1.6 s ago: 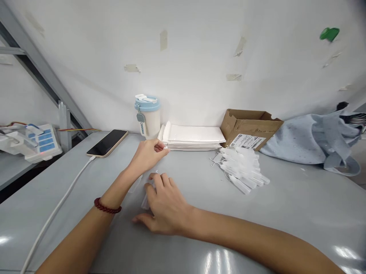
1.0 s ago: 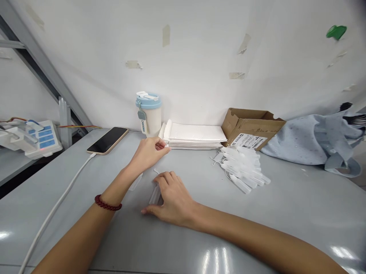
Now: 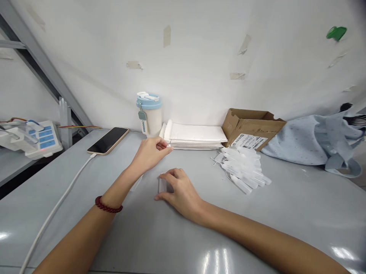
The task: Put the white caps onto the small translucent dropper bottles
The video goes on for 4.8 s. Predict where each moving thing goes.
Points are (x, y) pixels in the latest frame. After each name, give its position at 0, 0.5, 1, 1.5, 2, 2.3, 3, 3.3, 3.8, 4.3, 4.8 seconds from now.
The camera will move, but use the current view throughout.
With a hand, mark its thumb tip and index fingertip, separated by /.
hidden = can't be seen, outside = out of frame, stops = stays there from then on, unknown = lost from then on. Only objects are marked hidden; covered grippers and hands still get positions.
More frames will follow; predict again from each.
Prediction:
small translucent dropper bottle: (162, 186) (163, 182) (174, 180) (212, 182) (206, 181) (205, 181) (205, 181) (211, 179) (211, 178) (213, 185) (213, 188)
white needle-tip cap: (169, 145) (169, 146) (174, 150) (199, 166) (205, 172) (203, 176) (202, 172) (204, 172) (204, 173) (207, 180) (207, 179)
left hand: (172, 147)/(169, 149) (172, 148)/(169, 149) (179, 151)/(174, 154) (202, 164)/(200, 170) (209, 172)/(206, 175) (205, 172)/(202, 179) (206, 170)/(202, 178) (206, 170)/(205, 173) (206, 173)/(206, 173) (207, 180)/(210, 181) (207, 178)/(212, 178)
right hand: (155, 198)/(157, 177) (154, 201)/(162, 170) (168, 194)/(168, 171) (209, 189)/(206, 172) (213, 195)/(198, 181) (215, 193)/(200, 182) (214, 193)/(200, 189) (212, 193)/(205, 192) (218, 187)/(214, 188) (212, 187)/(204, 194) (209, 191)/(208, 180)

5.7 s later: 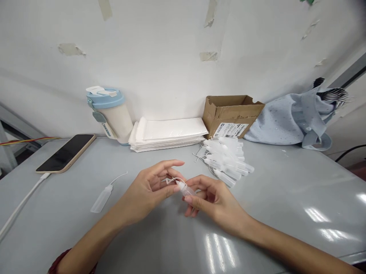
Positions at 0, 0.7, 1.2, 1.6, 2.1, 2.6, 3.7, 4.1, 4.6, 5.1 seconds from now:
small translucent dropper bottle: (189, 193) (191, 194) (192, 194) (196, 199) (190, 191) (194, 198) (240, 141) (230, 147) hidden hidden
white needle-tip cap: (181, 186) (182, 188) (182, 188) (182, 191) (180, 183) (181, 188) (231, 133) hidden hidden hidden
small translucent dropper bottle: (101, 199) (101, 199) (101, 199) (101, 199) (101, 199) (101, 199) (101, 199) (101, 199) (101, 199) (138, 194)
left hand: (181, 185)/(185, 164) (183, 185)/(182, 186) (183, 187)/(183, 190) (184, 191)/(184, 196) (181, 179)/(180, 191) (183, 184)/(185, 194) (129, 152)/(131, 151) (136, 150)/(135, 149) (131, 151)/(130, 147) (127, 153)/(126, 149)
right hand: (184, 197)/(182, 190) (188, 198)/(188, 183) (188, 196)/(190, 183) (190, 188)/(187, 183) (184, 197)/(186, 191) (189, 188)/(186, 204) (233, 140)/(233, 131) (223, 145)/(224, 134) (195, 170)/(191, 162) (79, 219)/(103, 196)

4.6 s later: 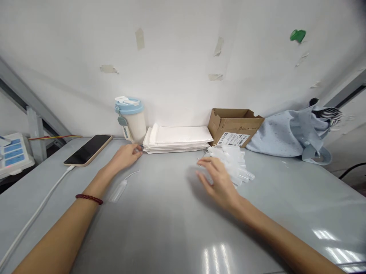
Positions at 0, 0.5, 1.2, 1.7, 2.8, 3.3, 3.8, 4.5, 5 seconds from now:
small translucent dropper bottle: (118, 191) (150, 189) (194, 187) (203, 182) (201, 188) (203, 191) (205, 191) (204, 192) (202, 198)
white needle-tip cap: hidden hidden (170, 160) (189, 175) (193, 184) (194, 187) (194, 185) (195, 189) (192, 196)
left hand: (142, 153)/(142, 148) (139, 154)/(138, 150) (173, 160)/(168, 167) (190, 170)/(194, 178) (194, 186)/(197, 183) (196, 188)/(199, 185) (196, 187)/(197, 185) (195, 182)/(190, 200) (195, 187)/(184, 205)
right hand: (201, 171)/(197, 165) (102, 205)/(119, 188) (194, 198)/(189, 180) (209, 190)/(200, 173) (202, 180)/(199, 201) (202, 179)/(202, 206) (202, 179)/(204, 205) (198, 193)/(207, 208) (197, 197)/(207, 212)

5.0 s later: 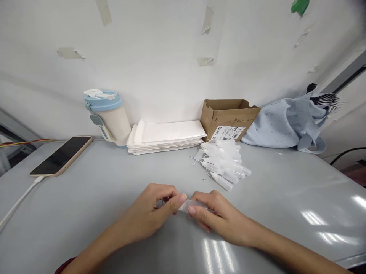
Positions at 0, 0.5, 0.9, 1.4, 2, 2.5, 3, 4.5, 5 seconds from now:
small translucent dropper bottle: (193, 206) (194, 202) (197, 191) (195, 200) (197, 197) (198, 195) (206, 182) (202, 200) (203, 201)
white needle-tip cap: (182, 205) (184, 199) (188, 186) (187, 197) (184, 195) (190, 191) (201, 177) (195, 196) (194, 198)
left hand: (185, 194)/(173, 216) (186, 197)/(182, 213) (174, 180)/(175, 174) (185, 189)/(174, 214) (186, 196)/(184, 210) (192, 202)/(190, 216) (181, 191)/(178, 207) (180, 189)/(179, 202) (182, 191)/(183, 205)
right hand: (187, 206)/(200, 221) (190, 190)/(198, 217) (197, 185)/(196, 204) (192, 207)/(189, 194) (190, 200)/(190, 209) (194, 191)/(192, 203) (200, 179)/(203, 185) (193, 200)/(195, 200) (191, 200)/(192, 201)

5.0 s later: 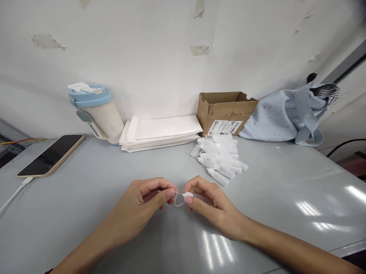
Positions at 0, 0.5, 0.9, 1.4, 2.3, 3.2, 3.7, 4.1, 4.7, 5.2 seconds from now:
small translucent dropper bottle: (197, 199) (197, 199) (198, 199) (199, 201) (199, 201) (199, 203) (195, 202) (153, 161) stops
white needle-tip cap: (188, 196) (187, 196) (187, 196) (186, 198) (187, 200) (186, 201) (183, 200) (144, 162) (144, 161) (144, 165)
left hand: (175, 189)/(176, 203) (176, 190)/(177, 203) (177, 191)/(177, 204) (178, 194)/(178, 207) (179, 196)/(178, 211) (181, 197)/(176, 213) (177, 196)/(175, 210) (140, 161)/(136, 173) (137, 159)/(134, 159) (148, 166)/(147, 166)
right hand: (184, 198)/(186, 199) (185, 198)/(186, 199) (184, 199)/(185, 199) (183, 204)/(186, 203) (184, 205)/(186, 207) (183, 206)/(182, 207) (182, 203)/(181, 203) (203, 166)/(201, 164) (207, 168)/(204, 168) (206, 168)/(202, 169)

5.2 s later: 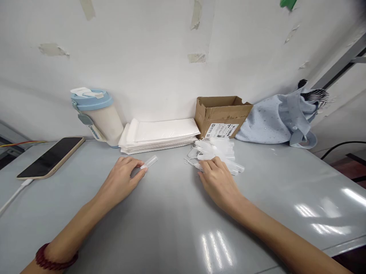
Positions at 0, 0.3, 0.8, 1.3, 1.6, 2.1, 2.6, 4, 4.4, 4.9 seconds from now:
translucent dropper bottle with white cap: (199, 165) (196, 170) (190, 176) (189, 182) (188, 185) (186, 189) (186, 189) (185, 188) (184, 192) (184, 194)
left hand: (147, 167)/(145, 168) (146, 168)/(144, 163) (164, 181)/(168, 165) (164, 179)/(166, 179) (171, 184)/(172, 185) (171, 184)/(171, 188) (171, 184)/(171, 189) (170, 187)/(171, 181) (172, 188)/(172, 201) (172, 189)/(171, 203)
right hand: (204, 170)/(200, 170) (200, 172)/(193, 165) (192, 175)/(186, 168) (191, 178)/(185, 171) (190, 181)/(184, 174) (188, 185)/(182, 177) (188, 185)/(182, 176) (188, 186)/(183, 176) (186, 191)/(181, 182) (186, 194)/(181, 184)

